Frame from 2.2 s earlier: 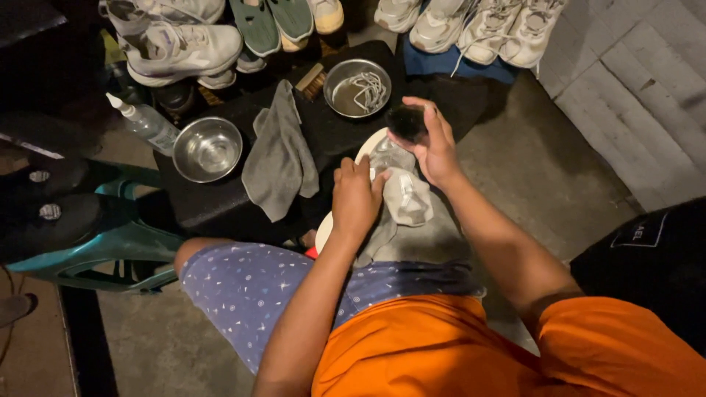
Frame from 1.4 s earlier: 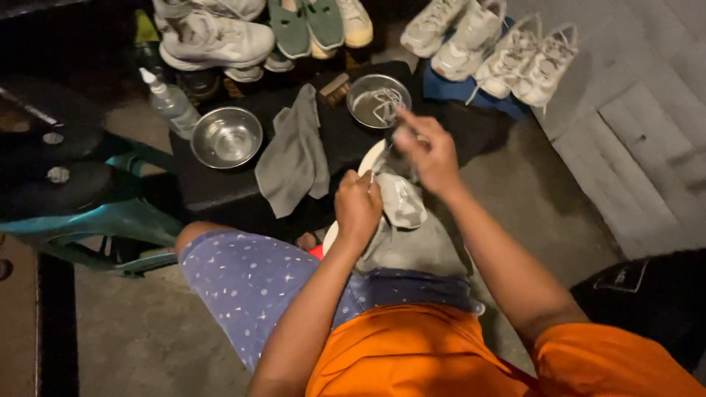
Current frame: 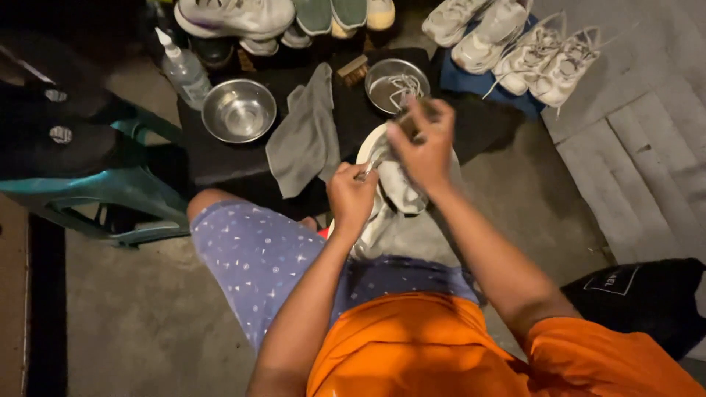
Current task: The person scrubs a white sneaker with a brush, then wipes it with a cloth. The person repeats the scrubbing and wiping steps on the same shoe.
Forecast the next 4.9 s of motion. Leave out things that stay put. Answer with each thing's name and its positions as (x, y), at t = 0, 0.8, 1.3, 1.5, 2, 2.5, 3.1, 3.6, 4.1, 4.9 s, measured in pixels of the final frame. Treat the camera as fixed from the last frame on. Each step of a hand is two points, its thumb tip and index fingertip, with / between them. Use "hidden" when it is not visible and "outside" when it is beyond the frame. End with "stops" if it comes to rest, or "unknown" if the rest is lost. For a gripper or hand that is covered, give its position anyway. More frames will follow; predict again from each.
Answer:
black-bristled shoe brush: (415, 121) (419, 121) (423, 117) (419, 120) (412, 124) (409, 120) (424, 108) (421, 112) (423, 111) (413, 111)
left hand: (373, 174)/(371, 168) (370, 177)/(371, 173) (368, 181)/(369, 171) (369, 181)/(370, 172) (367, 180)/(366, 173) (371, 179)/(369, 174) (368, 177)/(364, 169) (364, 178)/(376, 148) (368, 180)/(377, 149) (402, 170)/(373, 116)
right hand: (390, 130)/(408, 99) (390, 138)/(408, 107) (392, 130)/(411, 107) (391, 133)/(406, 111) (384, 141)/(395, 120) (376, 146)/(412, 100) (397, 119)/(414, 97) (449, 100)/(430, 81) (455, 102)/(428, 82) (441, 99)/(415, 86)

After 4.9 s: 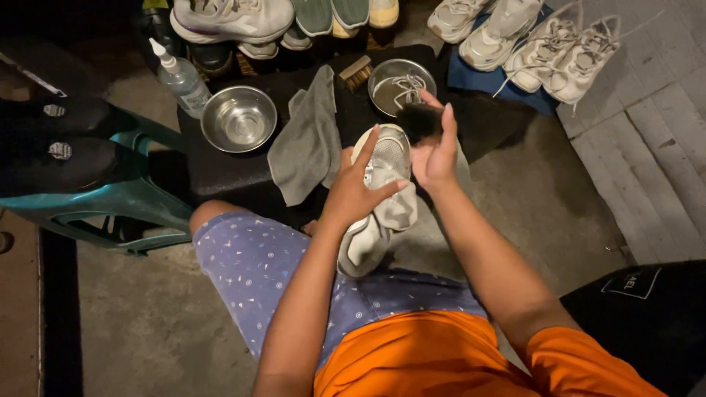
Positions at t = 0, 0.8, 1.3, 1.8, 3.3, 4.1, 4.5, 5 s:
white and silver unlaced sneaker: (383, 202) (333, 188) (333, 187) (329, 187) (444, 168) (458, 173) (479, 169) (471, 161)
black-bristled shoe brush: (420, 120) (358, 115) (363, 108) hidden (375, 115) stops
grey wiping cloth: (306, 140) (306, 140) (306, 140) (306, 140) (463, 135) (461, 166) (498, 162) (483, 190)
left hand: (409, 183)/(377, 126) (337, 164)/(283, 131) (332, 161)/(282, 133) (324, 155)/(275, 136) (446, 131)/(417, 93) (466, 135)/(442, 119) (508, 138)/(461, 130) (477, 140)/(432, 118)
right hand: (450, 106)/(423, 91) (339, 103)/(361, 108) (344, 93)/(363, 107) (330, 110)/(342, 101) (460, 157)/(456, 125) (482, 175)/(487, 161) (530, 148)/(540, 137) (504, 189)/(508, 176)

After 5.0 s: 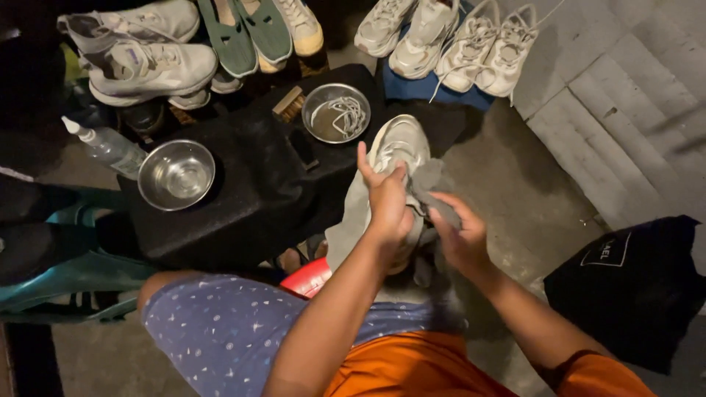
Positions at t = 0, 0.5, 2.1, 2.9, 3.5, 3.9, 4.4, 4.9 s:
white and silver unlaced sneaker: (402, 182) (401, 195) (405, 180) (386, 177) (398, 184) (394, 174) (401, 180) (398, 190)
grey wiping cloth: (432, 198) (403, 149) (445, 153) (405, 241) (469, 181) (411, 202) (417, 171) (465, 196)
left hand: (401, 162)/(357, 146) (346, 174)/(362, 149) (338, 188)/(366, 152) (307, 191)/(341, 151) (317, 190)/(355, 150) (323, 184)/(358, 147) (336, 183)/(370, 147) (325, 189)/(362, 150)
right hand: (436, 205)/(438, 191) (415, 186)/(406, 159) (449, 191)/(444, 161) (414, 264)/(409, 234) (495, 190)/(483, 163) (399, 227)/(396, 211) (407, 193)/(410, 163) (471, 184)/(479, 162)

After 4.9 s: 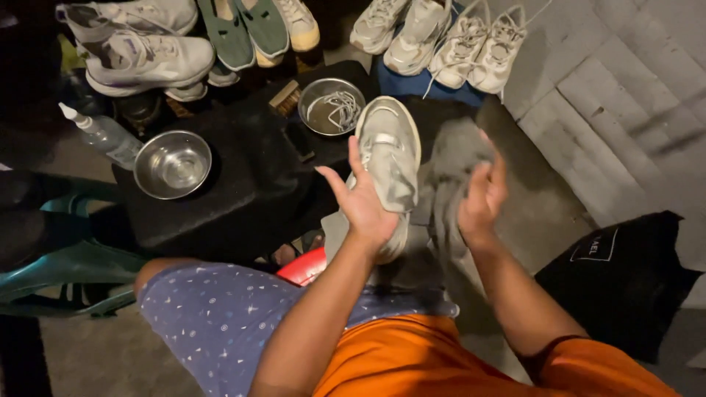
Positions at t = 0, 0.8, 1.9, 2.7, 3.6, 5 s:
white and silver unlaced sneaker: (389, 171) (381, 178) (380, 199) (370, 193) (377, 191) (383, 181)
grey wiping cloth: (455, 176) (399, 120) (404, 158) (398, 178) (425, 206) (416, 152)
left hand: (319, 168)/(355, 133) (304, 167)/(344, 133) (399, 167)/(389, 150) (332, 156)/(350, 141) (324, 159)/(360, 143) (423, 187)/(414, 194)
right hand: (461, 168)/(468, 147) (398, 145)/(397, 125) (398, 186)/(394, 172) (389, 216)/(386, 198) (447, 195)/(443, 186) (406, 192)/(397, 124)

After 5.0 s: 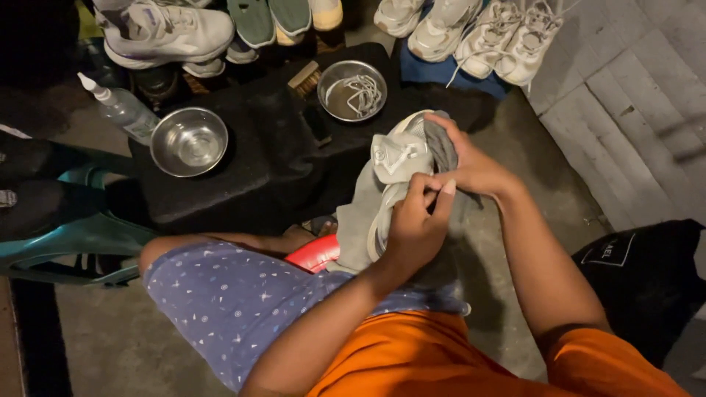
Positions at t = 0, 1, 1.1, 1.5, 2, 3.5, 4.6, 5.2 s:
white and silver unlaced sneaker: (406, 176) (417, 207) (414, 205) (413, 210) (419, 223) (418, 224) (425, 219) (411, 213)
grey wiping cloth: (441, 149) (449, 174) (456, 210) (479, 131) (427, 172) (446, 252) (491, 244) (424, 240)
left hand: (449, 186)/(438, 192) (422, 178)/(377, 122) (418, 178)/(375, 121) (393, 173)/(387, 138) (400, 170)/(393, 143) (416, 169)/(403, 134) (409, 164)/(397, 134) (403, 157)/(391, 130)
right hand: (427, 189)/(424, 118) (438, 171)/(445, 144) (448, 165)/(449, 141) (510, 122)/(515, 118) (403, 171)/(403, 149) (467, 275)/(450, 268) (498, 212)/(496, 223) (419, 257)/(421, 235)

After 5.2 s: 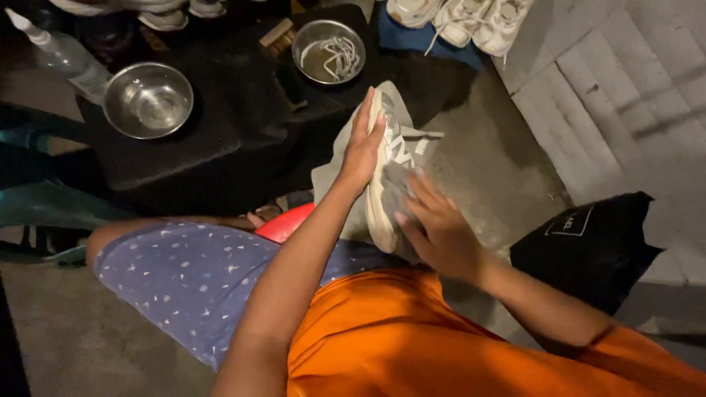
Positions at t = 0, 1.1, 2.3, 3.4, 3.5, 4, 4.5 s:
white and silver unlaced sneaker: (389, 174) (385, 170) (370, 179) (377, 167) (376, 162) (365, 161) (389, 130)
grey wiping cloth: (403, 198) (416, 193) (398, 186) (418, 182) (449, 201) (412, 177) (448, 138)
left hand: (382, 115)/(369, 88) (369, 115)/(358, 88) (350, 125)/(351, 97) (351, 117)/(358, 95) (343, 116)/(349, 93) (312, 135)/(327, 101) (365, 165)/(382, 103)
right hand: (397, 215)/(400, 194) (371, 143)/(381, 107) (373, 160)/(371, 147) (418, 194)/(426, 190) (451, 170)/(458, 176) (382, 208)/(389, 161) (422, 162)/(416, 132)

